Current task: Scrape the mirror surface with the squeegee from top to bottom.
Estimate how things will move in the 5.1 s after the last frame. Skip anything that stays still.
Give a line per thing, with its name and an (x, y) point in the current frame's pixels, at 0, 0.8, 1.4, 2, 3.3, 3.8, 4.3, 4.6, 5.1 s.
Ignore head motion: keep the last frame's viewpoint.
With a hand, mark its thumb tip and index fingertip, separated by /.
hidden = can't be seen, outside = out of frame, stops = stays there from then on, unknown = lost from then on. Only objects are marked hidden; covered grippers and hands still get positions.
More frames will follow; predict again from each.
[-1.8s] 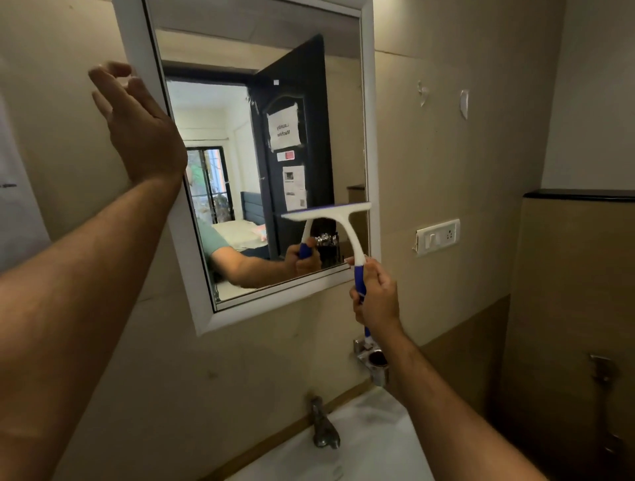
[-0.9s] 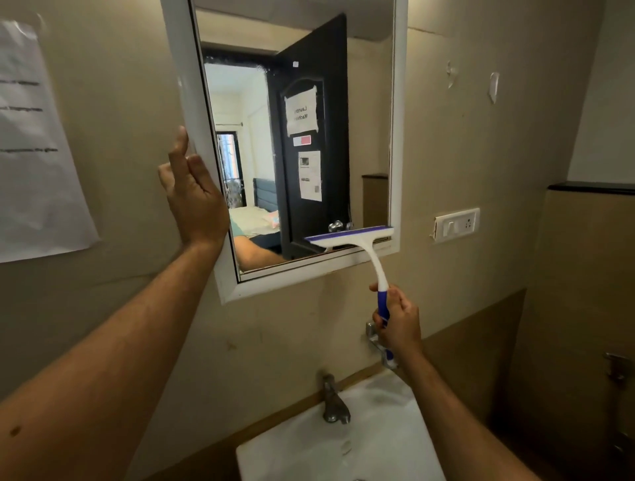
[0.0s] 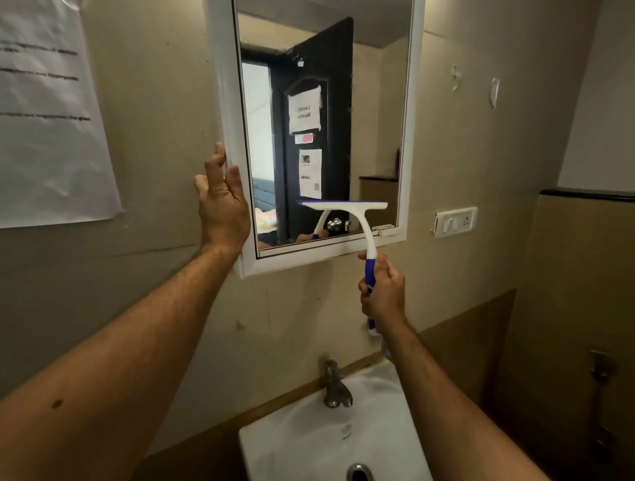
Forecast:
white and blue squeegee: (367, 231) (335, 266) (331, 220) (330, 165) (327, 111) (322, 61) (325, 81) (325, 116) (325, 161)
left hand: (230, 165)/(220, 146) (229, 166)/(221, 151) (229, 157)/(219, 148) (227, 127)/(213, 101) (225, 109)/(212, 63) (224, 106)/(210, 69) (220, 111)/(207, 74) (219, 115)/(210, 79) (219, 117)/(212, 86)
right hand: (382, 257)/(361, 257) (351, 290)/(334, 292) (348, 243)/(327, 244) (343, 193)/(330, 193) (341, 142)/(319, 153) (335, 85)/(318, 96) (336, 105)/(326, 111) (337, 142)/(326, 144) (334, 184)/(322, 186)

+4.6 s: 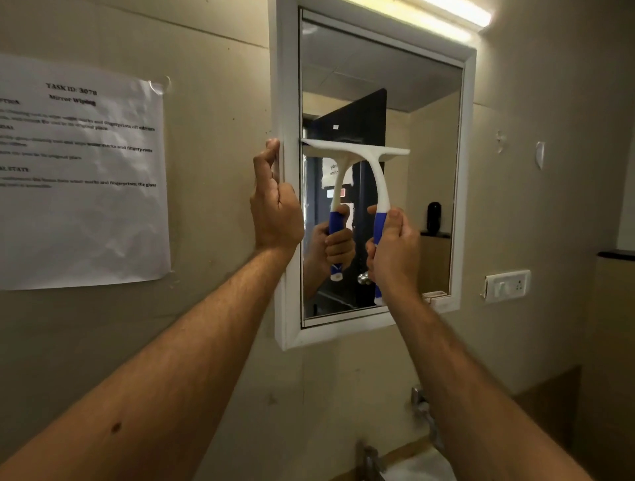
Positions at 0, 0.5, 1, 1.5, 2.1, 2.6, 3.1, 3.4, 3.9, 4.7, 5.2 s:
white and blue squeegee: (381, 184) (380, 228) (376, 262) (378, 277) (377, 305) (377, 322) (378, 321) (380, 309) (385, 338) (410, 308) (431, 289)
left hand: (277, 184)/(271, 151) (276, 186)/(272, 157) (274, 189)/(278, 159) (276, 191)/(279, 170) (278, 217)/(274, 197) (276, 238)/(271, 213) (275, 246)/(274, 222) (277, 246)/(276, 224) (279, 251)/(274, 224) (286, 226)/(272, 213) (285, 222)/(274, 216)
right hand: (395, 211)/(378, 211) (391, 254)/(373, 253) (387, 298)/(379, 287) (389, 309)/(377, 299) (392, 339)/(374, 335) (390, 357)/(370, 351) (393, 356)/(373, 353) (396, 343)/(376, 340) (404, 372)/(380, 370) (428, 337)/(404, 337) (451, 317)/(426, 317)

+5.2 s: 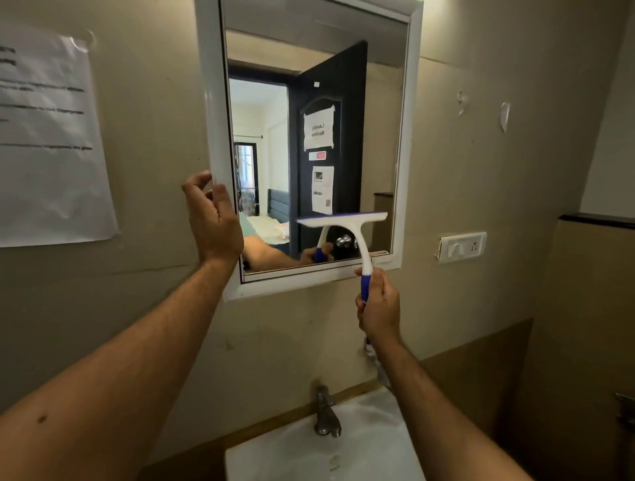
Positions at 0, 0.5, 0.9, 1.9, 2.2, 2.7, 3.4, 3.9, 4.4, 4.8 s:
white and blue squeegee: (363, 247) (375, 224) (373, 234) (373, 203) (386, 103) (385, 101) (388, 37) (389, 36) (389, 104) (384, 118)
left hand: (216, 184)/(208, 178) (224, 163)/(207, 170) (216, 166)/(208, 171) (217, 168)/(208, 170) (218, 169)/(207, 169) (213, 131)/(203, 136) (211, 106)/(201, 95) (211, 107)/(201, 93) (211, 111)/(202, 95) (218, 115)/(203, 92)
right hand: (377, 271)/(358, 272) (390, 248)/(371, 250) (388, 258)/(369, 261) (390, 225)/(369, 230) (403, 122)/(379, 137) (399, 121)/(377, 133) (407, 55)/(382, 72) (406, 54)/(381, 71) (405, 120)/(382, 135) (398, 139)/(376, 150)

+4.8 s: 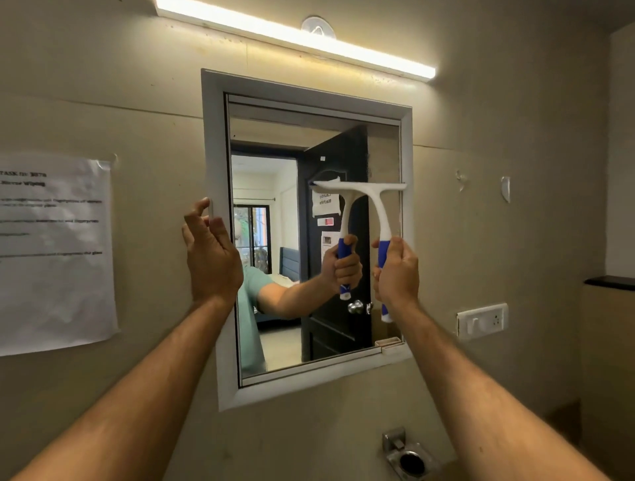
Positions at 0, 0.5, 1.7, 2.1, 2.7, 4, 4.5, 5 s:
white and blue squeegee: (382, 214) (383, 236) (390, 302) (395, 336) (384, 336) (382, 344) (385, 347) (378, 344)
right hand: (397, 235)/(377, 243) (399, 257)/(375, 267) (404, 326)/(382, 341) (414, 363)/(397, 379) (402, 366)/(382, 379) (398, 372)/(381, 387) (401, 375)/(383, 390) (394, 372)/(377, 387)

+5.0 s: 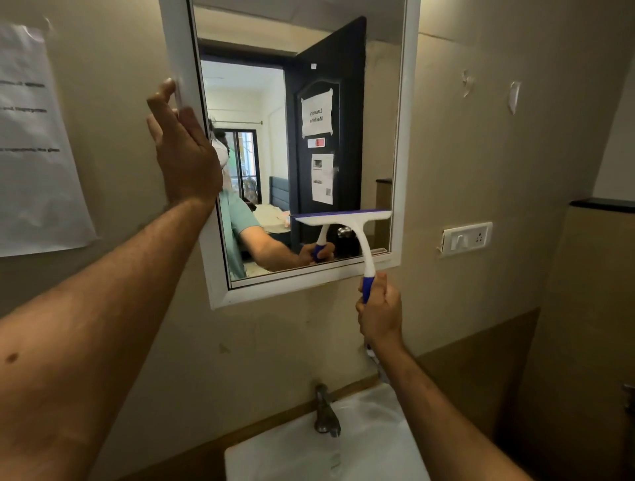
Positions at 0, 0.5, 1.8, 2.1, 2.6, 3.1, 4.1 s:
white and blue squeegee: (365, 248) (337, 254) (301, 287) (308, 275) (305, 290) (300, 205) (300, 275)
left hand: (180, 112)/(170, 94) (179, 106)/(169, 86) (175, 107)/(165, 81) (173, 105)/(162, 81) (176, 111)/(168, 90) (176, 115)/(164, 88) (177, 119)/(167, 93)
right hand: (380, 273)/(362, 287) (349, 281)/(335, 292) (312, 315)/(300, 327) (318, 305)/(303, 316) (316, 317)/(302, 331) (311, 233)/(296, 242) (309, 304)/(297, 312)

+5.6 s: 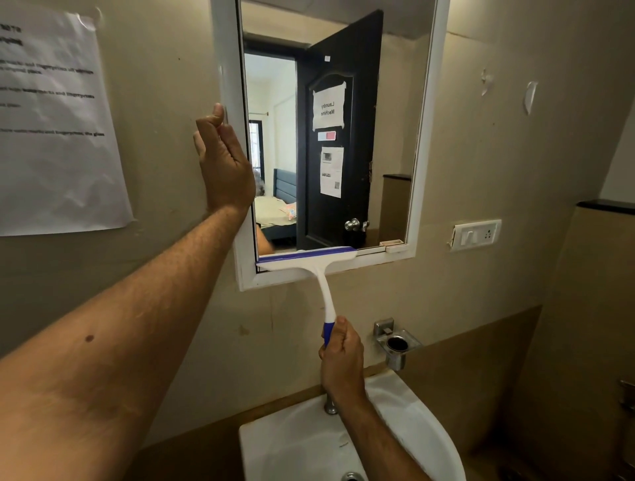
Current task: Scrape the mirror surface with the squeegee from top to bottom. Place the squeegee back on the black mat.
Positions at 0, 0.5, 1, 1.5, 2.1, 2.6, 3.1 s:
white and blue squeegee: (325, 293) (329, 295) (299, 306) (134, 402) outside outside outside
left hand: (223, 129)/(223, 126) (225, 149)/(222, 138) (198, 198)/(196, 177) outside outside outside outside
right hand: (337, 320)/(326, 327) (340, 317)/(329, 334) (309, 334)/(296, 347) (106, 455)/(137, 435) outside outside outside

